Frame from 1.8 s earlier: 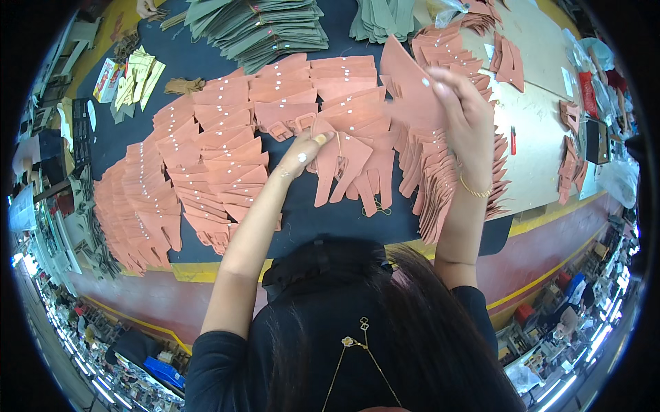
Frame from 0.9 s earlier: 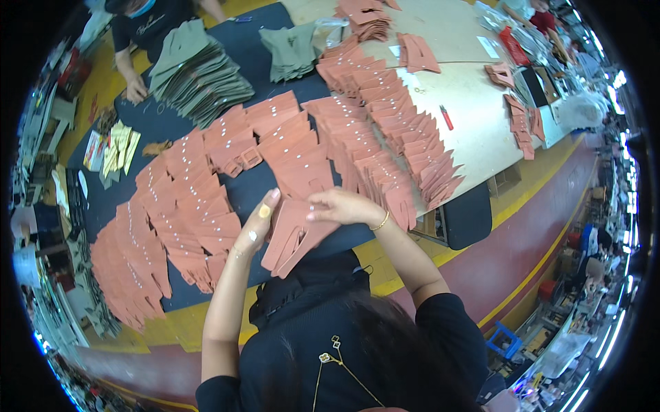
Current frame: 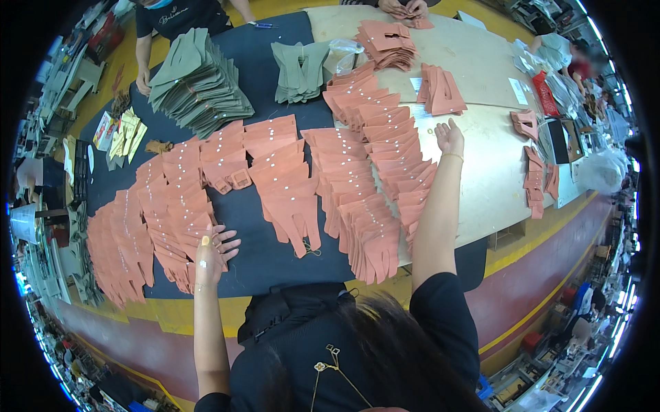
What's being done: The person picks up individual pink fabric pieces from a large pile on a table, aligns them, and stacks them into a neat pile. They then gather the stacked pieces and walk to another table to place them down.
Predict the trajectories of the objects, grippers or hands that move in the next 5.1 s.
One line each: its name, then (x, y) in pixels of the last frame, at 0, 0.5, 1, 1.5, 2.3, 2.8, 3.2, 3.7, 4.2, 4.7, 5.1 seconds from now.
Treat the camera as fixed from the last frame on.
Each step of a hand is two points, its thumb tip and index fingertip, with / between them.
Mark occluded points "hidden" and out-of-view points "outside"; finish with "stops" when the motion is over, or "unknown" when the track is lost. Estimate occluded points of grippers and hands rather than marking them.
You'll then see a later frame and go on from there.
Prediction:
stack of pink slotted fabric pieces: (288, 196) (288, 196) (288, 196) (288, 196) (286, 195) (290, 191) (293, 188) (271, 168) (187, 186) (273, 196) (286, 183)
left hand: (208, 225)/(224, 227) (244, 238)/(253, 236) (244, 244)/(254, 244) (261, 209)/(265, 206) (268, 187)/(270, 186) (279, 180)/(270, 177) (284, 184)/(273, 179) (266, 187)/(257, 168) (193, 203)/(184, 186) (263, 203)/(261, 181) (277, 177)/(276, 170)
right hand: (450, 117)/(447, 121) (360, 174)/(356, 170) (304, 195)/(307, 188) (304, 190)/(307, 181) (307, 219)/(305, 211) (310, 221)/(310, 216) (310, 221)/(310, 217) (304, 198)/(301, 196) (285, 153)/(287, 146) (306, 135)/(309, 125) (326, 190)/(326, 186)

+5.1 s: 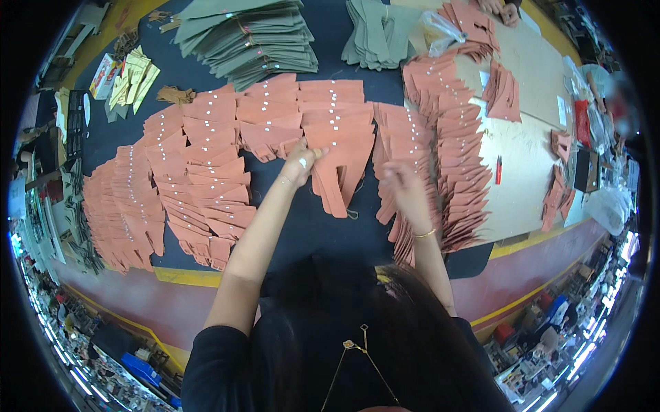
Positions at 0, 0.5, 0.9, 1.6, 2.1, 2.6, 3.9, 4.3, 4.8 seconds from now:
stack of pink slotted fabric pieces: (338, 157) (341, 152) (341, 150) (348, 151) (349, 149) (351, 152) (344, 165) stops
yellow rubber bands: (352, 213) (352, 213) (343, 212) (327, 199) (339, 215) (336, 213) (366, 210) (441, 72) hidden
left hand: (328, 148)/(324, 137) (315, 139)/(322, 140) (311, 137)/(320, 139) (323, 136)/(330, 138) (320, 138)/(329, 136) (326, 136)/(334, 138) (329, 168)/(321, 154) (330, 159)/(322, 151) (336, 160)/(330, 152)
right hand: (387, 176)/(386, 170) (347, 192)/(353, 189) (343, 195)/(346, 188) (334, 195)/(334, 187) (351, 212)/(355, 206) (345, 210)/(349, 202) (373, 204)/(380, 206) (437, 68)/(444, 73) (440, 19)/(447, 21)

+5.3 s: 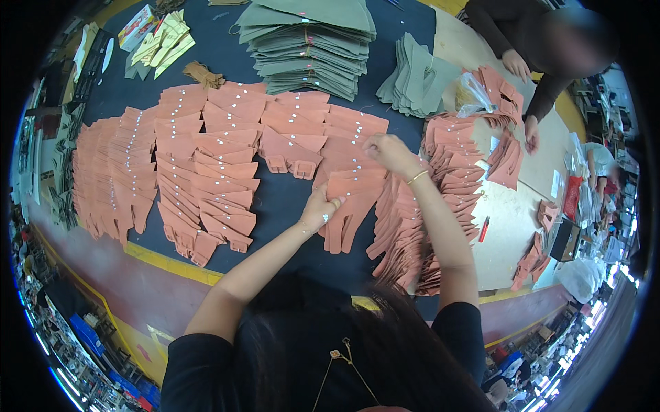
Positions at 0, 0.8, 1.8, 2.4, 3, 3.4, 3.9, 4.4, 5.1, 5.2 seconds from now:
stack of pink slotted fabric pieces: (351, 201) (348, 193) (344, 199) (343, 195) (337, 198) stops
pink fabric piece with buckles: hidden hidden hidden hidden (184, 230) (184, 230) (184, 230) (182, 219) (163, 263) (160, 263)
left hand: (343, 198)/(341, 187) (339, 186)/(334, 178) (326, 205)/(316, 186) (329, 180)/(324, 175) (304, 231)/(297, 211) (230, 259)/(229, 249) (173, 217)/(171, 211) (183, 220)/(182, 214) (170, 258)/(176, 257) (163, 250)/(173, 246)
right hand: (368, 151)/(369, 147) (363, 148)/(363, 148) (364, 177)/(364, 169) (363, 173)/(368, 168) (365, 178)/(367, 167) (293, 251)/(289, 242) (244, 260)/(243, 253) (212, 235)/(215, 226) (230, 248)/(239, 239) (231, 245)/(240, 237)

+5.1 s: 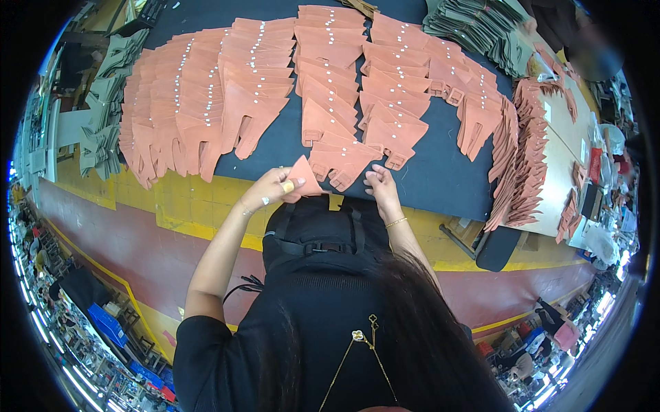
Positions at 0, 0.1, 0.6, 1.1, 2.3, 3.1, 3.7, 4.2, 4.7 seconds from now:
pink fabric piece with buckles: (303, 180) (302, 180) (310, 171) (308, 166) (311, 139) (323, 129) stops
small stack of pink buckle pieces: (344, 161) (344, 161) (349, 159) (347, 159) (331, 174) (330, 161) (330, 158) (331, 157) (338, 161)
left hand: (303, 179)/(303, 182) (297, 168)/(302, 168) (296, 154)/(303, 149) (298, 156)/(303, 151) (305, 131)/(312, 133) (300, 139)/(299, 138) (298, 131)/(298, 131) (298, 141)/(296, 141) (289, 134)/(287, 129)
right hand: (366, 173)/(369, 167) (366, 170)/(369, 165) (364, 169)/(368, 164) (360, 168)/(365, 162) (350, 173)/(349, 160) (346, 174)/(352, 164) (346, 171)/(349, 166) (351, 172)/(354, 167) (388, 172)/(389, 168)

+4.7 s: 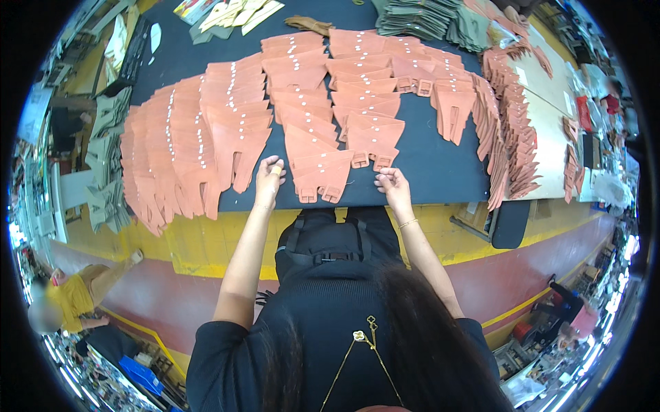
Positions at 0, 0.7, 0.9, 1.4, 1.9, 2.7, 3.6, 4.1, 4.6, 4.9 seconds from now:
left hand: (280, 161)/(277, 157) (304, 145)/(298, 134) (317, 142)/(312, 132) (341, 134)/(332, 126) (346, 139)/(339, 138) (342, 149)/(338, 144) (332, 149)/(328, 145) stops
right hand: (379, 176)/(379, 172) (405, 147)/(403, 145) (403, 137)/(402, 135) (386, 145)/(393, 139) (384, 155)/(391, 153) (386, 152)/(389, 148) (391, 152)/(398, 151) (391, 160)/(396, 154) stops

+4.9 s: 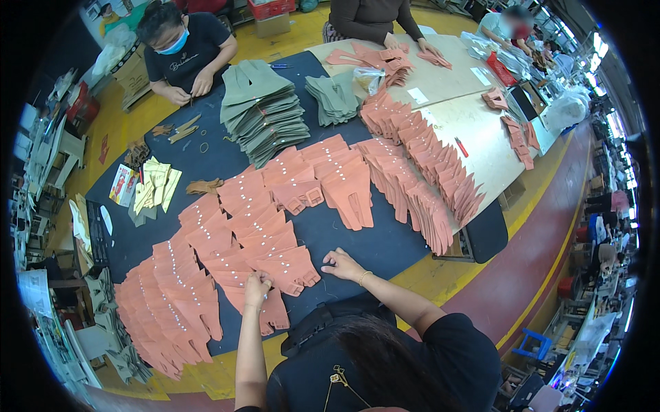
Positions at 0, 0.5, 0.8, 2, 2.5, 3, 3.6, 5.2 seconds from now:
right hand: (323, 270)/(327, 262) (323, 270)/(327, 262) (324, 270)/(327, 262) (328, 269)/(331, 262) (329, 269)/(332, 261) (330, 265)/(333, 259) (317, 261)/(318, 256) (308, 269)/(310, 263)

